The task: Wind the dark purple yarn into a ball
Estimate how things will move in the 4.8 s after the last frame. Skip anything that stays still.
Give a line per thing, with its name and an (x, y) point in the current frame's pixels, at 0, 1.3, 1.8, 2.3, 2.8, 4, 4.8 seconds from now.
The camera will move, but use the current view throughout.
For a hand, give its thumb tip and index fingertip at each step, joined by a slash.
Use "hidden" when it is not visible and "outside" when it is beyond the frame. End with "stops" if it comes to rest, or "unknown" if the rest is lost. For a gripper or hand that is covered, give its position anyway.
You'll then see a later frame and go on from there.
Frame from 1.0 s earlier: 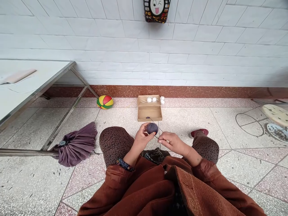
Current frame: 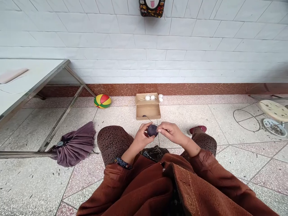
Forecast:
large dark purple yarn ball: (153, 130) (150, 128) (156, 135) (151, 131) (149, 128) (157, 136) (155, 134)
left hand: (154, 137)/(153, 123) (153, 132)/(151, 124) (156, 138)/(157, 125) (150, 130)/(152, 123) (151, 130)/(147, 123) (157, 142)/(155, 123) (155, 140)/(153, 121)
right hand: (158, 131)/(157, 133) (154, 137)/(154, 140) (156, 124)/(157, 127) (157, 131)/(156, 133) (156, 141)/(156, 144) (157, 124)/(157, 127) (155, 124)/(154, 127)

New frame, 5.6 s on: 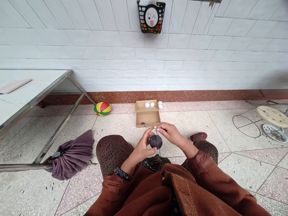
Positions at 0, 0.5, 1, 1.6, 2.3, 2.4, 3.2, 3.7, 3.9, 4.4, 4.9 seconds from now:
large dark purple yarn ball: (156, 142) (152, 133) (155, 134) (155, 134) (155, 127) (153, 125) (159, 130) (155, 128) (156, 132) (152, 131) hidden
left hand: (157, 148)/(153, 128) (155, 137)/(150, 123) (157, 139)/(153, 122) (157, 136)/(155, 126) (154, 127)/(155, 119) (153, 125)/(152, 117) (161, 136)/(156, 119) (158, 133)/(156, 123) (159, 138)/(158, 124) (155, 135)/(152, 124) unknown
right hand: (157, 131)/(156, 134) (157, 144)/(157, 145) (159, 143)/(158, 146) (158, 140)/(158, 143) (161, 134)/(160, 136) (160, 136)/(158, 140) (160, 120)/(158, 124) (161, 140)/(161, 142) (162, 128)/(162, 131) (158, 144)/(158, 147) (159, 129)/(160, 133)

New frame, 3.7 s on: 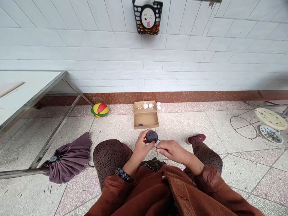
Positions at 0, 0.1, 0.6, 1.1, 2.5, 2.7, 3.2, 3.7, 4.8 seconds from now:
large dark purple yarn ball: (152, 137) (153, 141) (148, 140) hidden (156, 148) (151, 143) (157, 148) (149, 139) (156, 153)
right hand: (157, 151)/(158, 152) (158, 138)/(158, 141) (154, 154)/(154, 156) (155, 138)/(156, 142) (156, 137)/(156, 141) (156, 148)/(156, 151) (156, 140)/(155, 142) (159, 156)/(156, 158) (154, 141)/(155, 141)

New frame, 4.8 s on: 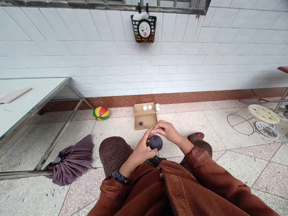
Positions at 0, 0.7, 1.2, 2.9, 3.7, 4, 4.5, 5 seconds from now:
large dark purple yarn ball: (156, 143) (148, 137) (146, 134) (153, 142) (143, 134) (145, 136) (153, 144) (146, 138)
left hand: (157, 150)/(155, 128) (151, 142)/(148, 127) (150, 139)/(145, 127) (154, 148)/(151, 129) (143, 136)/(142, 130) (145, 138)/(146, 132) (150, 146)/(151, 131) (148, 141)/(146, 134)
right hand: (153, 132)/(155, 133) (157, 143)/(156, 144) (155, 144)/(154, 147) (154, 132)/(154, 134) (161, 148)/(160, 151) (163, 149)/(161, 150) (152, 135)/(152, 138) (155, 157)/(154, 158)

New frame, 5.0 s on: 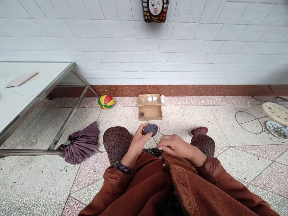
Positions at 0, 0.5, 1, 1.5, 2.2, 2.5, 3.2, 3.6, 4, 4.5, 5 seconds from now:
large dark purple yarn ball: (151, 130) (156, 136) (152, 131) (151, 131) (157, 137) (151, 129) (155, 133) (152, 130) (159, 136) (151, 129) (157, 134)
left hand: (152, 133)/(150, 126) (155, 139)/(154, 123) (153, 136)/(152, 126) (151, 132)/(151, 124) (156, 140)/(156, 126) (150, 132)/(149, 126) (154, 136)/(154, 126) (154, 134)/(150, 125) (157, 139)/(157, 128) (153, 133)/(150, 126) (155, 135)/(155, 125)
right hand: (159, 149)/(158, 150) (158, 128)/(159, 131) (157, 143)/(157, 145) (156, 133)/(156, 136) (160, 128)/(158, 131) (155, 137)/(155, 140) (158, 132)/(156, 134) (157, 143)/(156, 145) (159, 126)/(159, 129) (156, 146)/(156, 148) (158, 126)/(157, 129)

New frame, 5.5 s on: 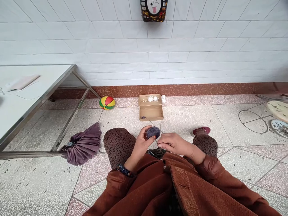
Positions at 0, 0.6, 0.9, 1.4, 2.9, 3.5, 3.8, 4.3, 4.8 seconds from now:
large dark purple yarn ball: (153, 133) (151, 131) (158, 138) (153, 132) (157, 119) (153, 123) (163, 135) (150, 123) (159, 136)
left hand: (156, 136)/(152, 127) (153, 135)/(151, 126) (159, 142)/(158, 129) (155, 137)/(152, 126) (155, 125)/(157, 112) (155, 125)/(153, 120) (161, 136)/(161, 124) (153, 125)/(149, 119) (160, 140)/(159, 122)
right hand: (159, 146)/(158, 148) (158, 146)/(157, 148) (161, 131)/(160, 133) (157, 146)/(157, 148) (158, 117)/(158, 121) (154, 129)/(154, 131) (161, 121)/(162, 124) (155, 139)/(155, 141) (160, 119)/(160, 122)

